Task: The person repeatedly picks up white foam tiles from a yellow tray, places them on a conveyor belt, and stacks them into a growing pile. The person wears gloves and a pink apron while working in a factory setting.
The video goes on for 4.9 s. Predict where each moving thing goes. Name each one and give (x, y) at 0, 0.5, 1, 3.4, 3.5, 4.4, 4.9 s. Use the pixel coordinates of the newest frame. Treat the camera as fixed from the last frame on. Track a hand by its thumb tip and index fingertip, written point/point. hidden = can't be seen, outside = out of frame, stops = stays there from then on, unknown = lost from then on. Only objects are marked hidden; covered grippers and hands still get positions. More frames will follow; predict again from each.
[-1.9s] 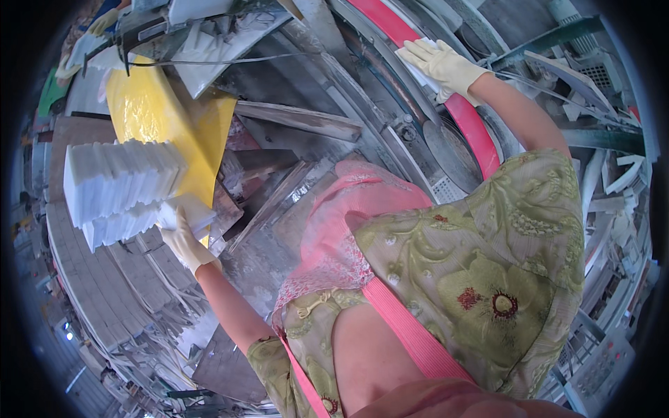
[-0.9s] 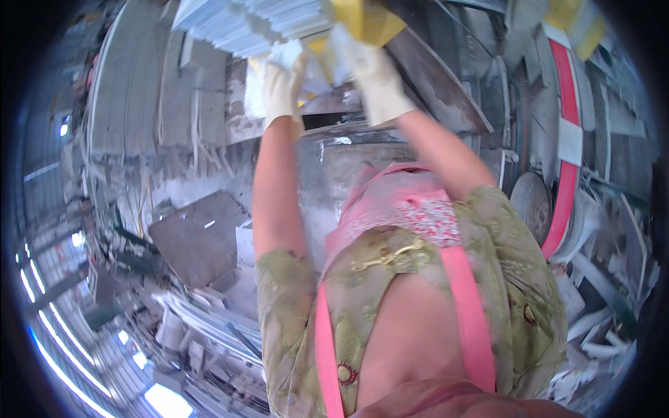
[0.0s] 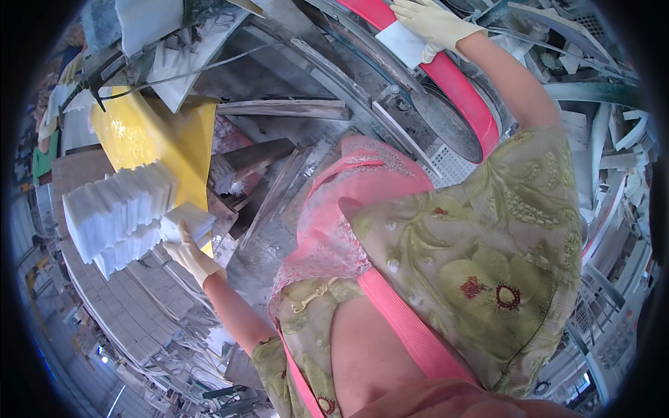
left hand: (179, 219)/(165, 236) (181, 219)/(165, 234) (187, 211)/(159, 233) (186, 267)/(189, 244) (187, 265)/(188, 243) (190, 257)/(188, 249) (189, 255)/(189, 246)
right hand: (419, 38)/(399, 19) (435, 70)/(391, 27) (395, 23)/(401, 26) (169, 210)/(174, 214) (170, 212)/(174, 213) (168, 232)/(174, 229) (165, 233)/(162, 229)

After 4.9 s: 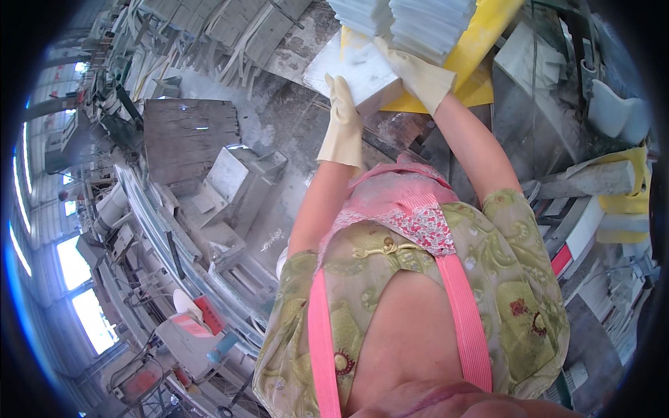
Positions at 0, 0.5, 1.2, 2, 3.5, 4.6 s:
stack of white square tiles: (366, 75) (359, 66) (310, 69) (224, 66) outside outside
left hand: (337, 76)/(338, 63) (380, 91)/(351, 46) (305, 64)/(316, 56) (209, 72)/(235, 56) outside (260, 8)/(261, 11)
right hand: (378, 53)/(371, 38) (376, 56)/(375, 37) (385, 51)/(381, 43) (221, 59)/(233, 54) outside outside

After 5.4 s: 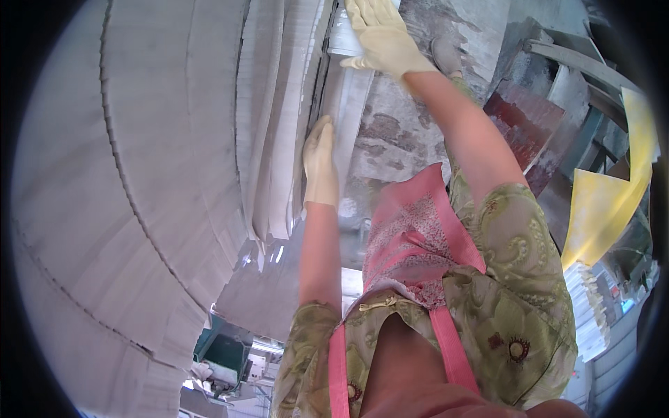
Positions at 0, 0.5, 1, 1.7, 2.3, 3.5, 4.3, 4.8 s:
left hand: (328, 125)/(327, 119) (325, 132)/(326, 125) (323, 131)/(324, 125) (326, 130)/(330, 120) (331, 136)/(332, 123) (324, 137)/(328, 127) (307, 151)/(313, 136) (306, 147)/(304, 132)
right hand: (351, 38)/outside (387, 9)/(415, 1) (399, 26)/(424, 20) (395, 34)/(416, 18) (345, 46)/(344, 20) (374, 55)/(390, 26) (483, 156)/(495, 132) (383, 70)/(371, 37)

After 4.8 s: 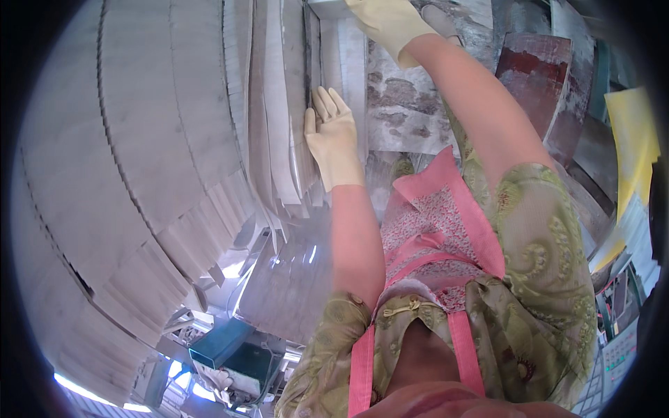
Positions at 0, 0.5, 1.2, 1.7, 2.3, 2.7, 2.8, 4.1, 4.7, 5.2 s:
large white foam pad: hidden hidden (543, 300) (543, 300) (523, 298) (535, 320) (537, 321) hidden hidden hidden
left hand: (309, 109)/(307, 99) (309, 118)/(316, 104) (346, 194)/(345, 190) (389, 196)/(387, 192) (561, 296)/(545, 296) (587, 305)/(578, 304) (593, 301)/(585, 300) (608, 216)/(614, 209) unknown
right hand: (362, 12)/outside (371, 11)/outside (503, 226)/(505, 219) (543, 236)/(537, 230) (505, 280)/(500, 279) (543, 293)/(535, 291) (549, 293)/(541, 290) (613, 265)/(616, 267) stops

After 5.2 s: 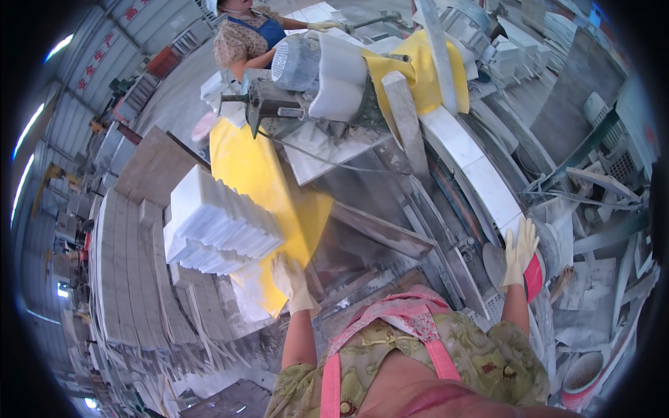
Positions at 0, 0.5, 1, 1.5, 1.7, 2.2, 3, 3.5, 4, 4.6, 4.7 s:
white square tile: (517, 232) (517, 232) (517, 232) (517, 232) (517, 232) (517, 232) (520, 236) (519, 231) (360, 234) (249, 281) (249, 280)
left hand: (292, 260)/(282, 253) (279, 253)/(270, 248) (279, 251)/(271, 246) unknown
right hand: (510, 231)/(524, 219) (505, 233)/(521, 222) (507, 235)/(523, 225) (509, 239)/(525, 228) (508, 239)/(524, 227) (509, 243)/(526, 230) (507, 240)/(516, 218) (515, 233)/(514, 213) (383, 245)/(382, 242) (351, 274)/(344, 258) (377, 259)/(370, 243)

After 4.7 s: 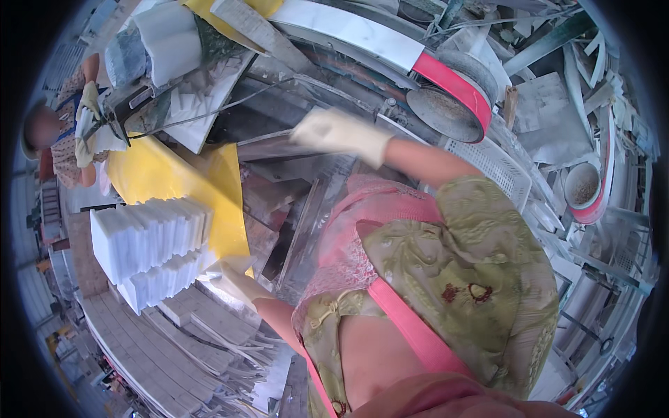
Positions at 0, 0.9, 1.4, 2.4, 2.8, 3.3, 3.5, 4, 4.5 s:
white square tile: (401, 50) (377, 41) (361, 28) (220, 238) (221, 242) (222, 253) (222, 258) (220, 253) (224, 252)
left hand: (209, 252)/(210, 248) (212, 273)/(214, 272) (223, 262)/(223, 262) (208, 256)/(221, 250) (212, 253)/(218, 260) (224, 256)/(226, 259) (227, 271)/(231, 267) (217, 264)/(219, 263) (217, 267)/(216, 263)
right hand: (298, 167)/(283, 157) (383, 54)/(366, 35) (365, 37)/(356, 24) (220, 253)/(212, 239) (223, 262)/(218, 242) (253, 267)/(213, 245) (239, 247)/(215, 244) (204, 257)/(196, 240) (205, 263)/(200, 252)

